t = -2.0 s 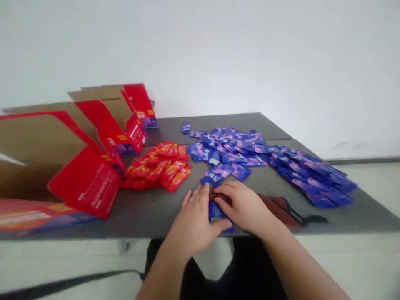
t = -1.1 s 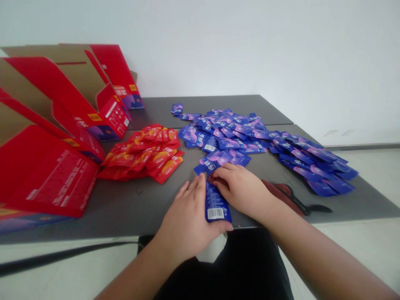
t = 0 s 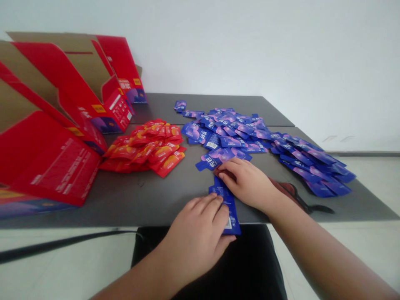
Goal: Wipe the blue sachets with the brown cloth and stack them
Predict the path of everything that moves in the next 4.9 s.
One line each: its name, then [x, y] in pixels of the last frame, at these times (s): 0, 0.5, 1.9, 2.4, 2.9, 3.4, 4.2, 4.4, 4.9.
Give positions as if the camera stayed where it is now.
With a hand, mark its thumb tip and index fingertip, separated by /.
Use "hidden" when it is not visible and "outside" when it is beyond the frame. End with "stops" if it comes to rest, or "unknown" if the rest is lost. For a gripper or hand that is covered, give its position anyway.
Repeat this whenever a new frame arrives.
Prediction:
brown cloth: [280, 189] [255, 183] stops
blue sachet: [226, 208] [228, 169] [290, 140] hidden hidden hidden hidden hidden hidden
blue sachet: [180, 106] [180, 106] [180, 106] [175, 104] [176, 105] [228, 149] [205, 184] [205, 180] [209, 186]
left hand: [230, 231]/[227, 207] [231, 181]/[235, 162] [246, 196]/[247, 173] [247, 180]/[247, 178] [245, 182]/[246, 175] [230, 172]/[215, 148] [207, 186]/[203, 171] [213, 188]/[207, 174] [213, 188]/[206, 180]
right hand: [222, 173]/[218, 174] [282, 158]/[260, 140] [283, 133]/[281, 126] [170, 100]/[175, 94] [178, 104]/[179, 98] [220, 148]/[224, 141] [152, 180]/[138, 147] [147, 177]/[137, 146] [135, 169]/[128, 141]

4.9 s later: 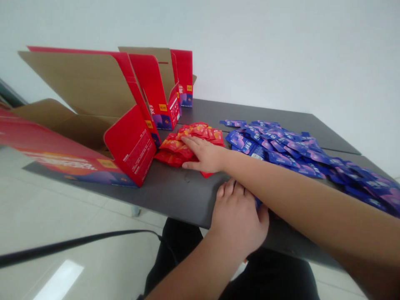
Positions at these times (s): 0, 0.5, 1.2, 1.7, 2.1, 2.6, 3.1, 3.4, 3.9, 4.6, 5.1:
brown cloth: [308, 218] [308, 218] [304, 214] [354, 237] [361, 237] [361, 231] [353, 231] [366, 230] [319, 204] [349, 230] [302, 210]
blue sachet: [256, 200] [259, 197] [270, 215] [283, 207] [282, 224] [287, 222] [278, 214] [284, 211] [286, 216] [272, 218] [281, 220]
left hand: [263, 204]/[252, 193] [273, 214]/[251, 185] [274, 238]/[257, 191] [287, 255]/[270, 194] [287, 251]/[265, 190] [299, 245]/[263, 187] [271, 226]/[266, 194] [279, 230]/[271, 196] [263, 207]/[268, 196] [277, 246]/[260, 180] [295, 249]/[260, 181]
right hand: [184, 165]/[181, 139] [256, 181]/[248, 166] [295, 215]/[288, 198] [276, 231]/[278, 239] [273, 213]/[272, 217] [280, 196]/[276, 194] [273, 210]/[274, 216] [283, 189]/[281, 191] [312, 182]/[311, 179] [270, 206]/[269, 212] [282, 201]/[273, 195]

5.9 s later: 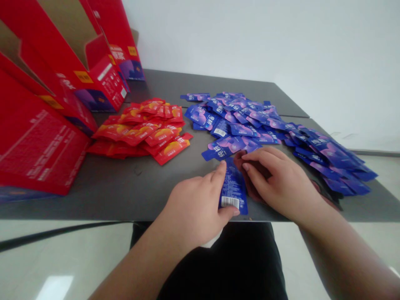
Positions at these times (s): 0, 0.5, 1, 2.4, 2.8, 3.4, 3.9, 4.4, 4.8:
brown cloth: [258, 177] [253, 183] [256, 216] [291, 191] [291, 191] [291, 191] [291, 191] [291, 191] [295, 187]
blue sachet: [233, 189] [232, 193] [232, 180] hidden hidden hidden hidden hidden hidden
blue sachet: hidden hidden hidden hidden hidden [272, 110] [258, 106] [242, 130] [216, 171]
left hand: [232, 206]/[223, 164] [232, 207]/[222, 165] [232, 207]/[223, 164] [293, 199]/[289, 157] [274, 194]/[269, 164] [278, 196]/[270, 165] [279, 195]/[270, 164] [281, 188]/[265, 153] [213, 145]/[209, 134]
right hand: [245, 166]/[238, 162] [236, 171]/[233, 173] [240, 204]/[230, 208] unknown

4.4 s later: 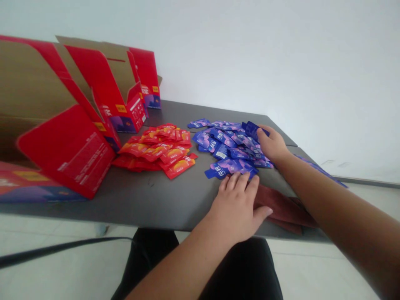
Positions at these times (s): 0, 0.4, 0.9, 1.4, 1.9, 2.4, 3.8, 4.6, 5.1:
brown cloth: [280, 207] [281, 204] [261, 195] [262, 201] [275, 194] [265, 203] [272, 199] [271, 199] [256, 186]
blue sachet: [237, 155] [218, 183] [221, 196] [221, 188] [220, 200] [220, 192] [219, 201] [219, 201] [221, 186]
left hand: [269, 204]/[256, 174] [215, 165]/[212, 156] [230, 214]/[217, 171] [230, 224]/[219, 176] [229, 227]/[219, 176] [228, 225]/[220, 179] [230, 230]/[219, 177] [228, 227]/[219, 178] [227, 207]/[234, 186]

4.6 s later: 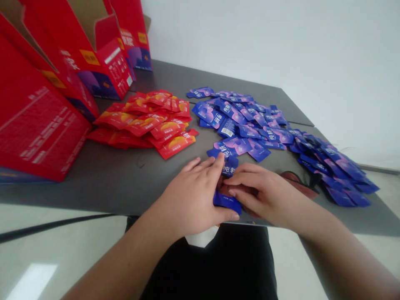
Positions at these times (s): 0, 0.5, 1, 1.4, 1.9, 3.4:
brown cloth: [288, 187] [267, 170] [256, 194] [300, 190] [255, 208] [261, 175]
blue sachet: [227, 190] [231, 171] [227, 191] [226, 191] [236, 178] [234, 190]
left hand: [234, 216]/[225, 160] [234, 194]/[244, 171] [237, 212]/[230, 154] [237, 224]/[227, 158] [250, 227]/[230, 159] [231, 207]/[225, 159]
right hand: [232, 190]/[223, 192] [262, 152]/[256, 147] [236, 196]/[228, 191] [236, 175]/[231, 177] [237, 207]/[231, 205] [249, 166]/[245, 162]

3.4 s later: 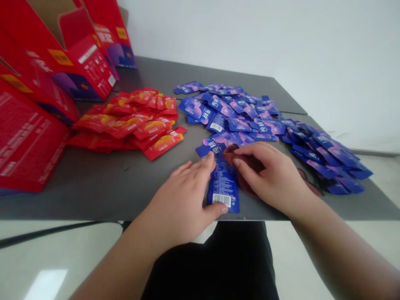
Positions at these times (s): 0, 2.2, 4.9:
brown cloth: [251, 169] [286, 181] [286, 181]
blue sachet: [224, 187] [317, 144] hidden
left hand: [222, 204]/[214, 155] [270, 193]/[271, 170] [268, 194]/[271, 172]
right hand: [238, 161]/[233, 157] [306, 144]/[310, 130] [355, 151]/[339, 154]

